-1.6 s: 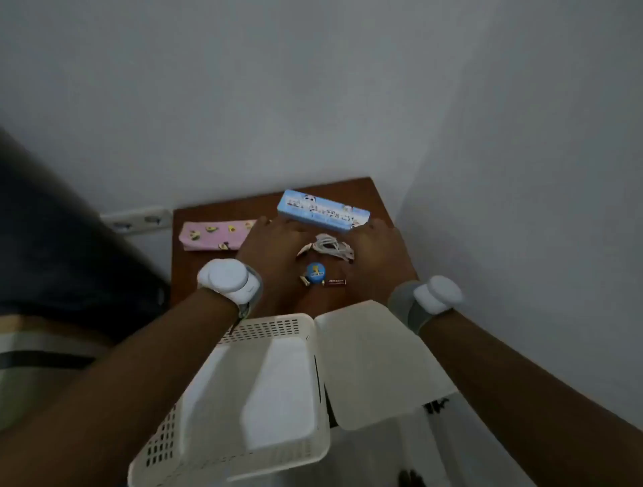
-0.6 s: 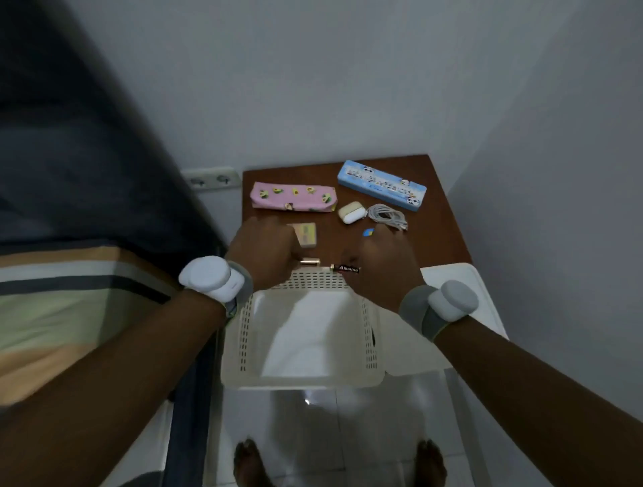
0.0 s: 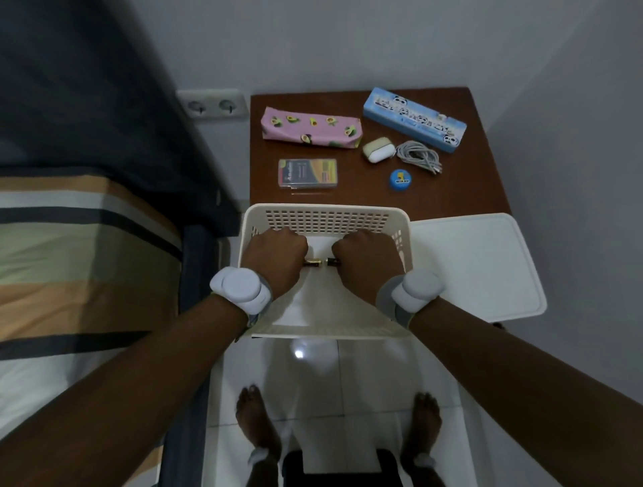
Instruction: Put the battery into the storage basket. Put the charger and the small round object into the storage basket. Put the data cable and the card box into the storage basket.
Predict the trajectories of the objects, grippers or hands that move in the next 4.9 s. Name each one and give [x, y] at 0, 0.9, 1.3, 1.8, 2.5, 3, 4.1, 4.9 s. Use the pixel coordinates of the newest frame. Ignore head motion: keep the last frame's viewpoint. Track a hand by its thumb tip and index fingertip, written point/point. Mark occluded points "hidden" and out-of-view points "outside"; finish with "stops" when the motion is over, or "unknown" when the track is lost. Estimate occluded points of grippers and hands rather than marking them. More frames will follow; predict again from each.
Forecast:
black alkaline battery: [333, 262] [342, 238] stops
white and beige charging case: [379, 150] [379, 150] [384, 150] [380, 166] [344, 173] [309, 278] [300, 280] [300, 280]
small round blue object: [400, 179] [400, 179] [406, 175] [411, 181] [389, 188] [340, 271] [343, 277] [343, 277]
coiled white data cable: [419, 156] [419, 156] [419, 156] [419, 156] [419, 156] [419, 156] [419, 156] [387, 157]
left hand: [296, 254]/[295, 249] [384, 156]/[374, 145] [396, 148]/[381, 143] [379, 170]/[376, 153] [355, 185]/[340, 160] [303, 290]/[304, 262] [351, 167]/[335, 151] [351, 172]/[340, 158]
right hand: [343, 256]/[342, 249] [396, 176]/[409, 165] [399, 178]/[406, 163] [407, 185]/[412, 167] [381, 197]/[390, 175] [344, 272]/[342, 253] [416, 149]/[422, 137] [392, 163]/[402, 155]

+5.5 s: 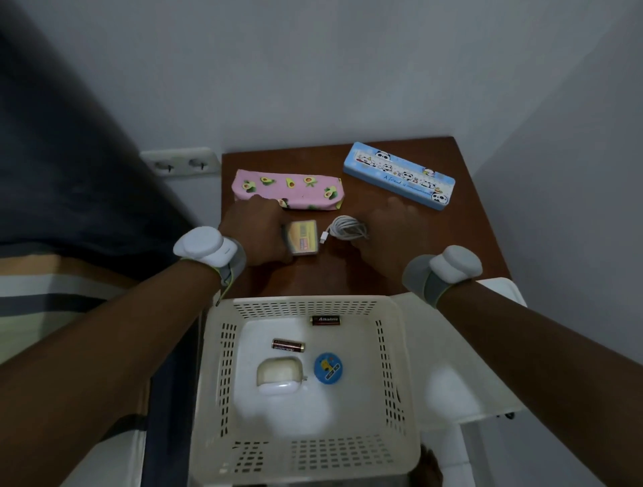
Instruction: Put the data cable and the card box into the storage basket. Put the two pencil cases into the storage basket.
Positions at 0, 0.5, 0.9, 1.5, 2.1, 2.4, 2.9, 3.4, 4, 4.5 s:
coiled white data cable: [347, 228] [344, 287] [329, 325] [331, 341] [342, 346] [342, 346] [342, 346] [342, 346] hidden hidden
gray and yellow card box: [299, 237] [283, 304] [290, 345] [294, 337] [275, 339] [275, 339] [275, 339] [275, 339] hidden hidden
pink avocado pencil case: [288, 190] [288, 190] [288, 190] [288, 190] [288, 190] [316, 187] [315, 184] [308, 232] [350, 377] [299, 427]
blue panda pencil case: [399, 175] [399, 175] [399, 175] [399, 175] [399, 175] [381, 162] [378, 172] [372, 198] [395, 291] [333, 344]
left hand: [297, 256]/[284, 234] [274, 340]/[260, 293] [276, 366]/[266, 339] [277, 352]/[274, 326] [321, 209]/[300, 184] [318, 208]/[308, 175] [316, 199]/[317, 171] [295, 250]/[260, 217] [335, 370]/[321, 339] [276, 401]/[253, 341]
right hand: [350, 236]/[363, 226] [357, 305]/[363, 281] [346, 342]/[345, 324] [337, 339]/[343, 312] [378, 197]/[384, 167] [383, 183]/[389, 157] [384, 193]/[389, 166] [371, 228]/[385, 198] [404, 313]/[403, 270] [353, 361]/[359, 317]

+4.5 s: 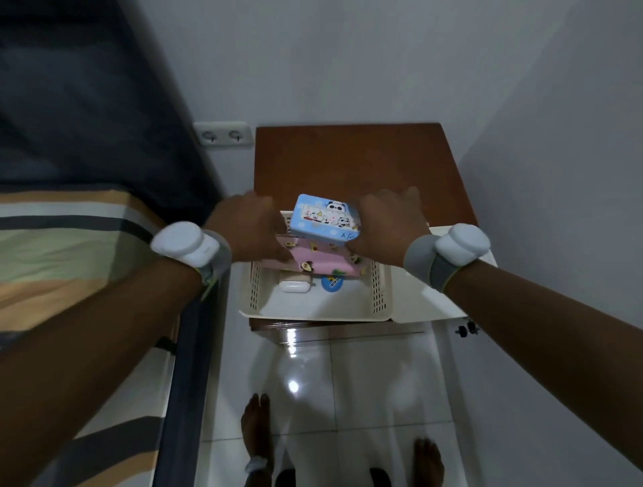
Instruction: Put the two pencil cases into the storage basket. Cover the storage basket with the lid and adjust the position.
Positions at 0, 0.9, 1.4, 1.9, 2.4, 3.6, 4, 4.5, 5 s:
pink avocado pencil case: [312, 260] [369, 265] [369, 265] [369, 265] [369, 265] [369, 265] hidden hidden hidden
blue panda pencil case: [336, 219] [292, 291] [302, 298] [326, 302] [326, 302] [326, 302] [326, 302] hidden hidden
white plastic lid: [432, 291] [432, 291] [432, 291] [432, 291] [435, 272] [396, 195] [328, 247] [319, 263] [317, 249]
white perforated storage basket: [316, 271] [316, 271] [316, 271] [316, 271] [316, 271] [316, 271] [316, 271] [316, 287] [316, 304]
left hand: [297, 259]/[281, 230] [305, 253]/[288, 219] [322, 255]/[308, 224] [448, 233]/[416, 219] [454, 276]/[415, 235] [376, 201]/[343, 111] [308, 255]/[277, 183] [281, 253]/[256, 209] [255, 241]/[253, 249]
right hand: [349, 241]/[354, 215] [307, 308]/[302, 267] [317, 294]/[313, 264] [456, 238]/[467, 215] [467, 270]/[493, 253] [427, 203]/[479, 178] [355, 252]/[395, 230] [362, 253]/[382, 250] [387, 230]/[386, 253]

